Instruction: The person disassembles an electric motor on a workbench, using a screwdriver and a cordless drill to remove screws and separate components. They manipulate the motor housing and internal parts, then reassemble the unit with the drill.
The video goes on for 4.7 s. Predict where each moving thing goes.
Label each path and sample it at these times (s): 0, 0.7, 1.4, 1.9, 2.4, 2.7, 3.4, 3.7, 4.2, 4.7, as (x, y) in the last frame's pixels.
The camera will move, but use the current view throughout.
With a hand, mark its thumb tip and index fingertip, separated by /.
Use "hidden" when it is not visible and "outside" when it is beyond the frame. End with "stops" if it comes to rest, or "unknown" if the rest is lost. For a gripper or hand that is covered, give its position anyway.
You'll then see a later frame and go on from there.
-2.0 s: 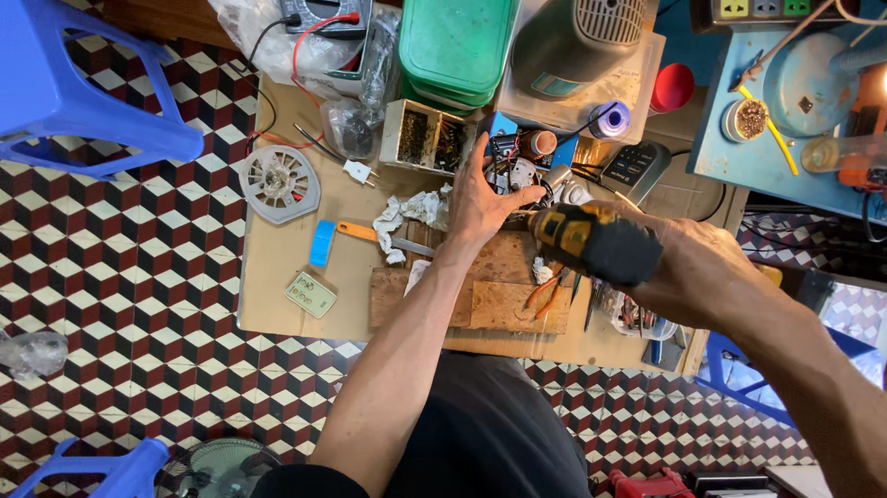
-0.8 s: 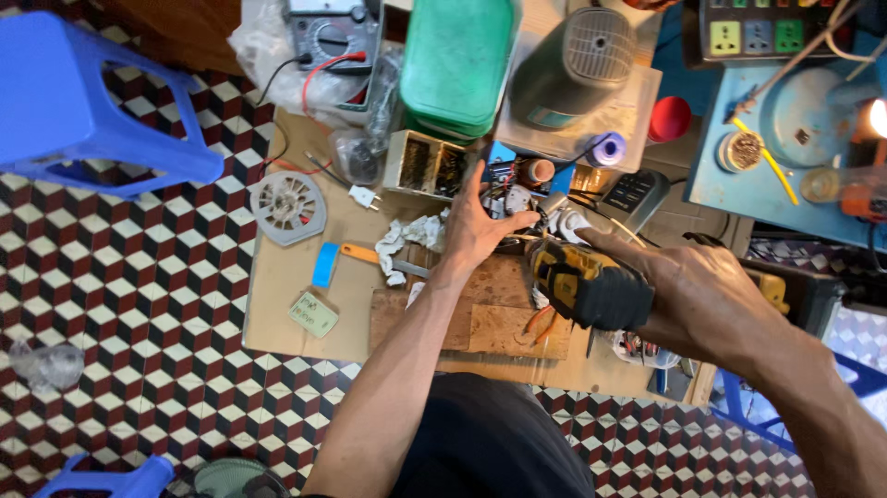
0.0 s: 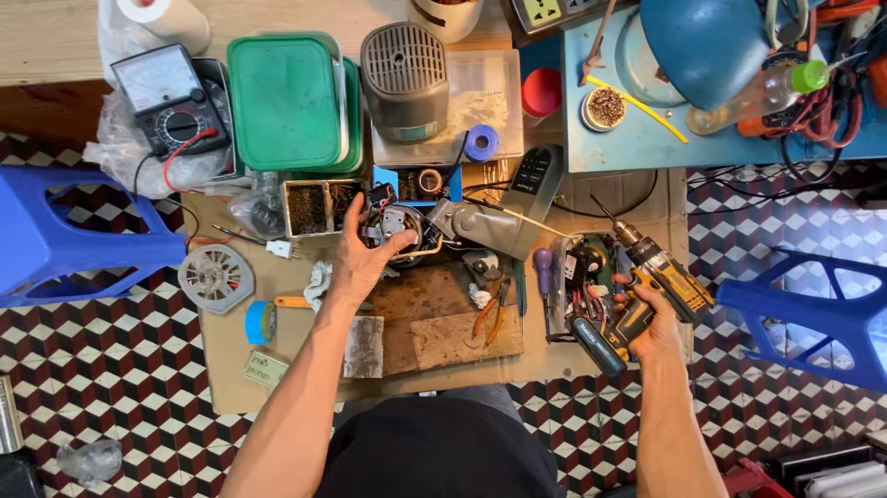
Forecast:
purple-handled screwdriver: (543, 277) (543, 277) (543, 277) (554, 284) (570, 295) (584, 305) (445, 226) (447, 225) (424, 223) (408, 212)
electric fan motor: (394, 225) (406, 228) (410, 223) (395, 225) (385, 228) (383, 228) (380, 228) (380, 228) (379, 228) (368, 228)
left hand: (413, 237)/(359, 191) (424, 237)/(370, 193) (430, 237)/(375, 191) (412, 237)/(360, 194) (405, 241)/(353, 197) (402, 243)/(349, 199) (399, 244)/(345, 198) (397, 244)/(345, 198) (396, 245)/(346, 200) (386, 242)/(341, 199)
right hand: (638, 288)/(637, 280) (653, 313)/(667, 310) (581, 285)/(588, 270) (531, 275)/(540, 258) (519, 305)/(535, 283) (552, 314)/(569, 297) (408, 240)/(422, 219) (409, 238)/(423, 218) (386, 246)/(387, 220) (401, 211)/(406, 202)

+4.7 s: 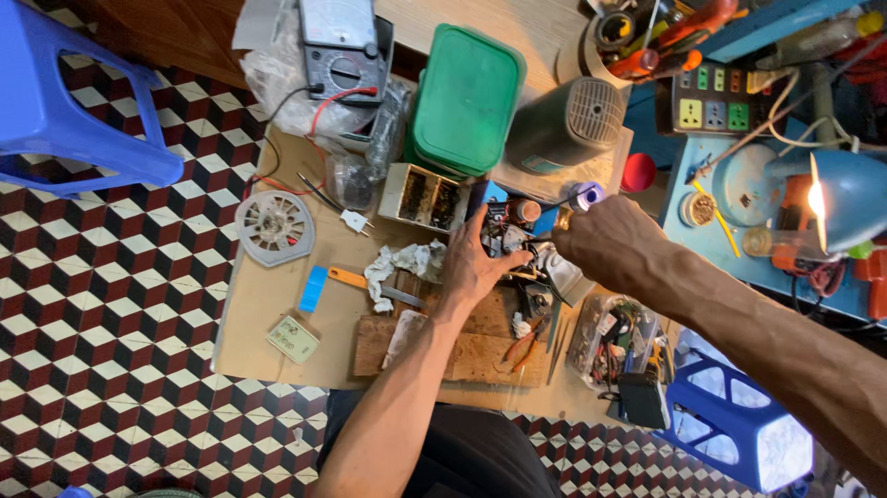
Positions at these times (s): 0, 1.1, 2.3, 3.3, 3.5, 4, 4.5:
purple-handled screwdriver: (549, 239) (571, 228) (510, 263) hidden hidden (502, 254) (499, 259)
left hand: (532, 261)/(482, 204) (526, 277)/(473, 201) (511, 287)/(477, 221) (506, 284)/(475, 222) (507, 283)/(475, 219) (505, 286)/(480, 209) (506, 286)/(481, 208)
right hand: (584, 243)/(586, 236) (596, 226)/(610, 233) (518, 283)/(531, 294) (509, 291)/(513, 275) (510, 283)/(502, 263) (518, 268)/(509, 253) (513, 270)/(518, 265)

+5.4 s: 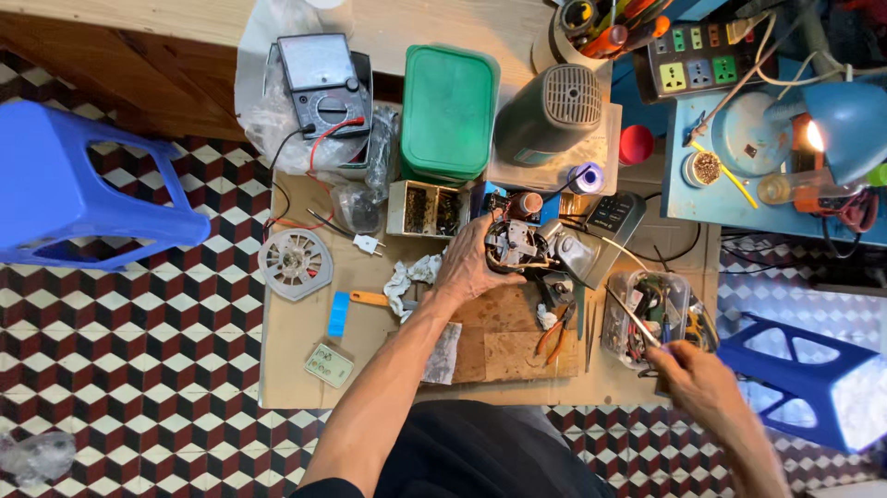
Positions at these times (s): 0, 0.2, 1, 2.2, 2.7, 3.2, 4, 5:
purple-handled screwdriver: (654, 342) (609, 356) (602, 344) stops
electric fan motor: (514, 245) (522, 245) (530, 251) (662, 270) (663, 271) (668, 271) (637, 303) (612, 314)
left hand: (522, 284)/(495, 207) (531, 283)/(497, 211) (488, 295)/(462, 272) (592, 248)/(590, 247) (594, 247)/(581, 251) (603, 253)/(602, 249) (608, 260)/(626, 278) (599, 290)/(583, 282)
right hand: (651, 349)/(653, 361) (611, 360)/(618, 368) (524, 276)/(544, 216) (666, 311)/(694, 249) (669, 316)/(700, 251) (669, 313)/(698, 252) (633, 341)/(668, 274) (670, 381)/(683, 359)

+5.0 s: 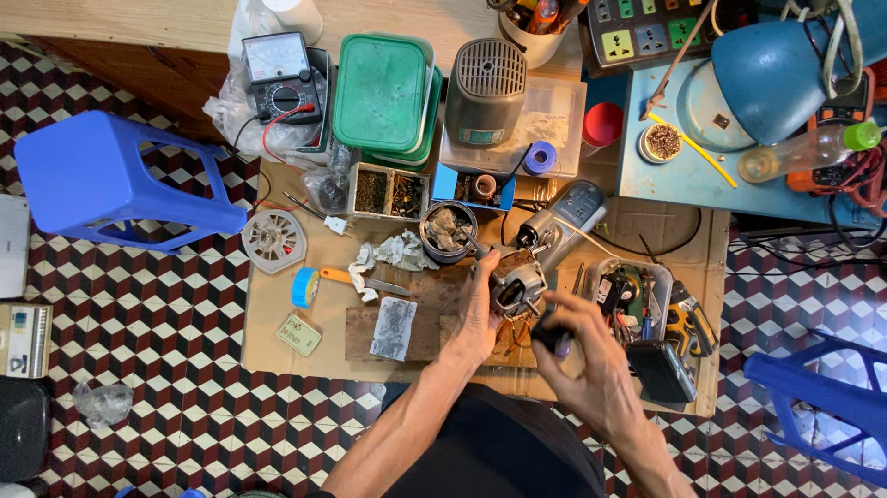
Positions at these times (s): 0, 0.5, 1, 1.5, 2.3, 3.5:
electric fan motor: (517, 288) (494, 287) (501, 284) (482, 285) (436, 304) (439, 237)
grey fan neck housing with control panel: (561, 225) (561, 225) (564, 213) (585, 223) (540, 290) (535, 297)
left hand: (491, 259)/(499, 257) (469, 266)/(486, 265) (484, 260)/(494, 256) (462, 246)/(484, 254) (410, 301)/(416, 279) (426, 226)/(424, 179)
right hand: (540, 351)/(553, 328) (560, 311)/(560, 303) (526, 254)/(538, 211) (536, 257)/(552, 215) (517, 293)/(541, 253) (537, 310)/(534, 272)

